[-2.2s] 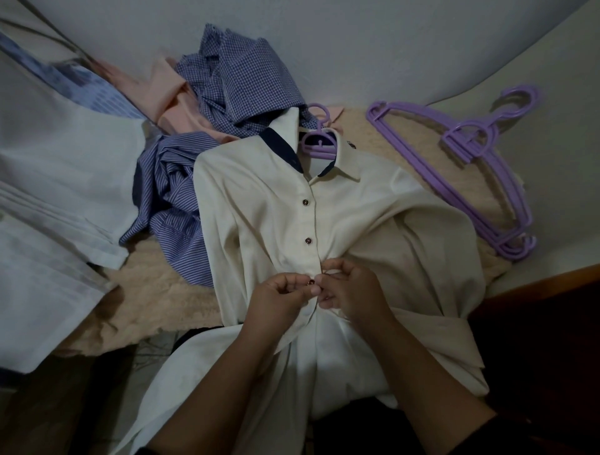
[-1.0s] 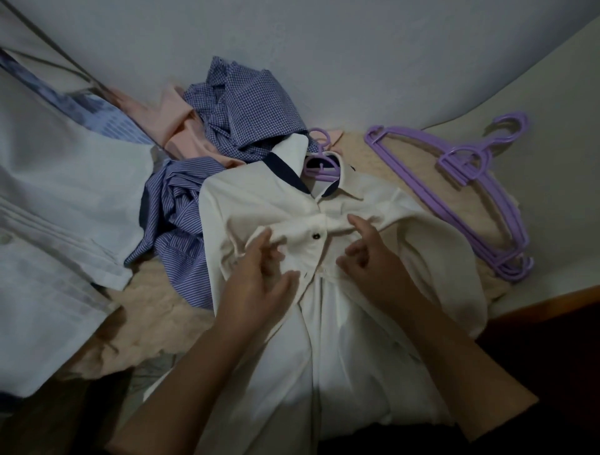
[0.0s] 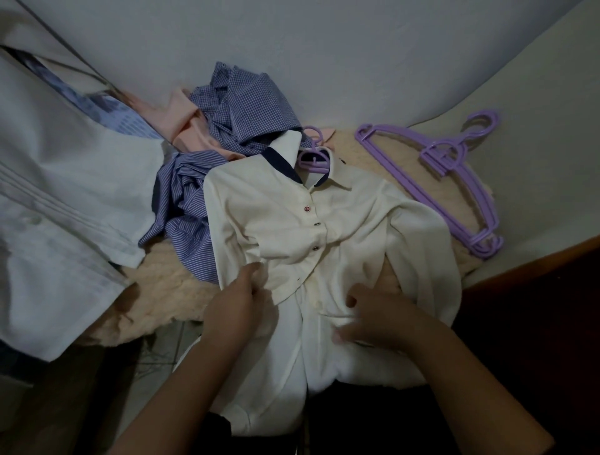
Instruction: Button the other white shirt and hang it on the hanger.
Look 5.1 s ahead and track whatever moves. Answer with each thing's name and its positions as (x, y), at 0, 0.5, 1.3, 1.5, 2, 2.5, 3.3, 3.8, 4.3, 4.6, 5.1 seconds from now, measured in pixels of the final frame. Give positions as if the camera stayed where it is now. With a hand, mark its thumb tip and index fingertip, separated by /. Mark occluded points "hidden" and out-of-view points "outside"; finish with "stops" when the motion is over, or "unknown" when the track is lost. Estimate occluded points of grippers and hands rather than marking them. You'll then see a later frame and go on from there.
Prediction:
white shirt with navy collar trim: (317, 272) (315, 278) (314, 255) (315, 255) (310, 247) (308, 240) (307, 240) (306, 240) (310, 241) (312, 243) (316, 256)
left hand: (264, 285)/(258, 260) (282, 350)/(260, 305) (296, 226)/(293, 203) (298, 229)/(300, 211) (299, 252)/(298, 243) (299, 247)/(294, 237) (299, 247)/(293, 236) (305, 250)/(296, 237) (309, 251)/(302, 240) (306, 250)/(303, 245) (303, 278)/(296, 266)
right hand: (333, 332)/(349, 304) (305, 357)/(321, 378) (328, 234)/(336, 210) (330, 235)/(334, 213) (319, 247)/(312, 250) (310, 248)/(307, 250) (312, 249)/(313, 258) (314, 250)/(310, 241) (313, 248)/(319, 241) (314, 252)/(324, 246) (322, 277)/(316, 273)

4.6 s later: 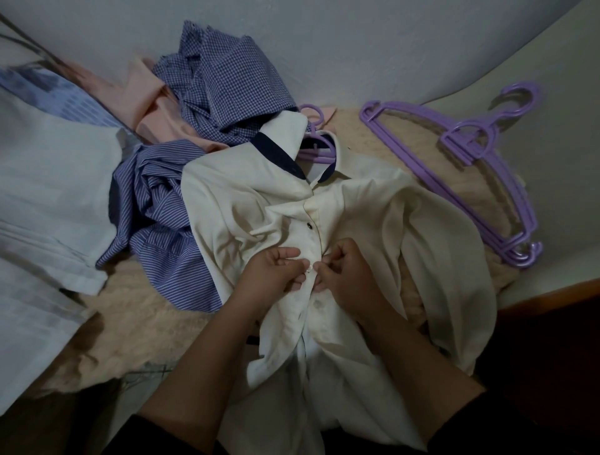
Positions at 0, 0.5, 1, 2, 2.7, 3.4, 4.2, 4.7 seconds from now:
white shirt with navy collar trim: (314, 253) (321, 273) (317, 275) (317, 270) (317, 269) (310, 286) (320, 258) (320, 243)
left hand: (307, 262)/(302, 255) (305, 302)/(296, 288) (298, 310)/(290, 289) (307, 300)/(296, 277) (315, 308)/(300, 280) (310, 273)/(302, 246) (310, 223)/(299, 193) (316, 110)/(303, 99)
right hand: (317, 264)/(329, 259) (328, 297)/(320, 293) (312, 310)/(310, 320) (317, 293)/(312, 295) (313, 291)/(315, 297) (318, 271)/(330, 257) (331, 221)/(326, 208) (327, 145)/(329, 119)

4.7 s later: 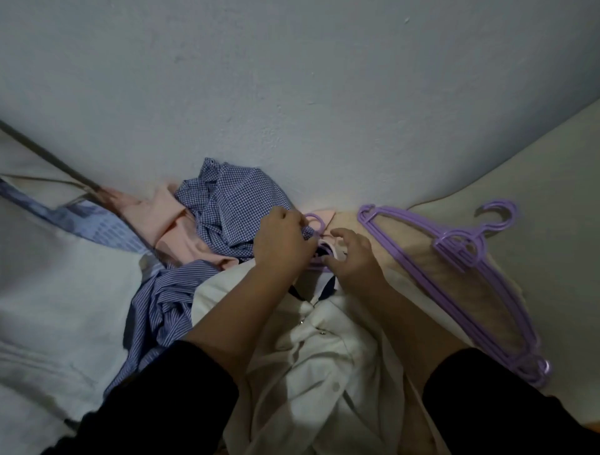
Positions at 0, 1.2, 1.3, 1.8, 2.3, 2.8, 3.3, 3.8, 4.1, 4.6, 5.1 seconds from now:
white shirt with navy collar trim: (323, 361) (330, 425) (330, 428) (330, 396) (342, 394) outside hidden hidden hidden hidden hidden
purple plastic hanger: (319, 258) (343, 293) (350, 288) (337, 273) (357, 276) outside hidden hidden hidden hidden hidden
left hand: (316, 233)/(304, 222) (295, 283)/(305, 286) (269, 287)/(299, 271) (316, 282)/(310, 247) (331, 303)/(347, 256) (374, 25)/outside unknown
right hand: (327, 260)/(328, 235) (388, 291)/(353, 252) (392, 272)/(363, 240) (380, 273)/(358, 237) (384, 254)/(371, 254) unknown

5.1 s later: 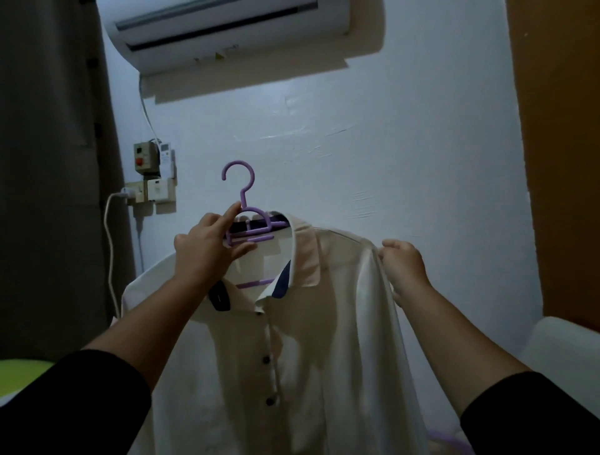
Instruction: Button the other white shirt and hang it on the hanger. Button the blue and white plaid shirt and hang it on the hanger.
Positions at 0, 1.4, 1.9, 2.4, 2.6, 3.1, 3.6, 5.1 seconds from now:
white shirt with navy collar trim: (277, 361) (287, 380) (262, 389) (208, 386) (171, 399) (162, 452) (157, 444) (157, 444)
purple plastic hanger: (249, 230) (266, 250) (235, 260) (167, 265) (124, 274) hidden hidden hidden
blue and white plaid shirt: (320, 415) (320, 415) (320, 415) (320, 415) (320, 415) (320, 415) (320, 415) (363, 434)
left hand: (251, 241)/(236, 200) (194, 276)/(190, 244) (171, 326)/(157, 268) (122, 323)/(100, 284) (87, 324)/(57, 295) (101, 352)/(88, 332) (194, 381)/(184, 364) (328, 403)/(320, 374)
right hand: (379, 253)/(372, 242) (274, 254)/(274, 217) (240, 264)/(244, 229) (193, 286)/(212, 260) (167, 309)/(186, 287) (131, 351)/(147, 329) (199, 381)/(212, 359) (399, 394)/(394, 404)

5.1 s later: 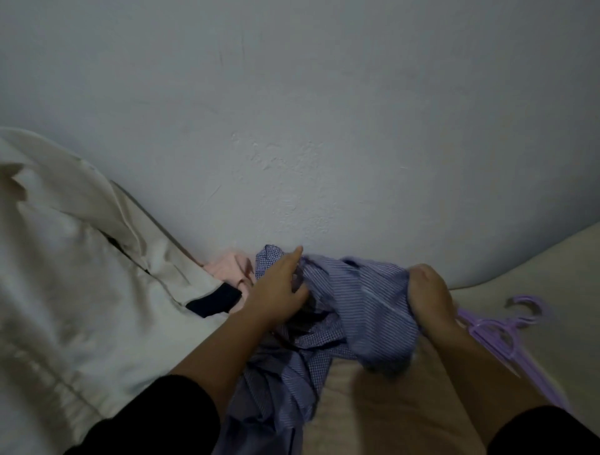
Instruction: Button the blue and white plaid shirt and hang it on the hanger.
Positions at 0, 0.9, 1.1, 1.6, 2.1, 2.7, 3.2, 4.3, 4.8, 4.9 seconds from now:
blue and white plaid shirt: (352, 310) (356, 331) (395, 330) (544, 414) outside hidden hidden hidden hidden hidden
left hand: (310, 280)/(299, 240) (320, 288)/(308, 252) (346, 286)/(343, 256) (424, 239)/(420, 272) (362, 351)/(402, 284) unknown
right hand: (416, 270)/(404, 281) (367, 280)/(354, 280) (421, 250)/(408, 252) (555, 209)/(525, 200) (462, 319)/(455, 315) (299, 355)/(279, 274) unknown

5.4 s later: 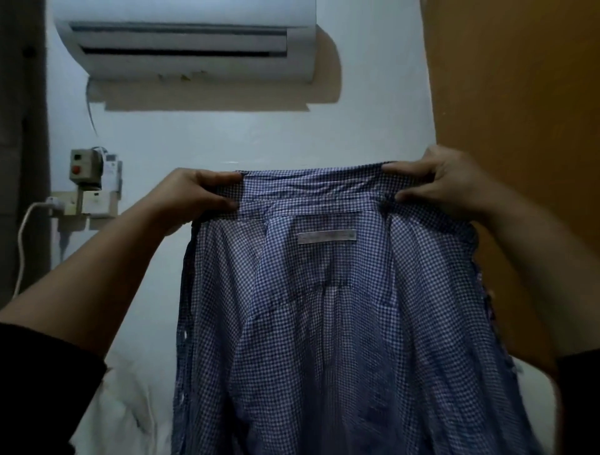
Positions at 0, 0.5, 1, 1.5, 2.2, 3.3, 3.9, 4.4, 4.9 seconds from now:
blue and white plaid shirt: (333, 324) outside outside outside outside outside outside outside outside
purple plastic hanger: (398, 452) (398, 452) (398, 452) (398, 452) (382, 424) (342, 421) (331, 403) (306, 417) (304, 444)
left hand: (234, 207)/(239, 176) (258, 381)/(263, 355) outside outside outside outside (299, 428)/(298, 420) outside outside
right hand: (394, 192)/(384, 153) (361, 376)/(352, 354) outside outside outside outside outside outside outside

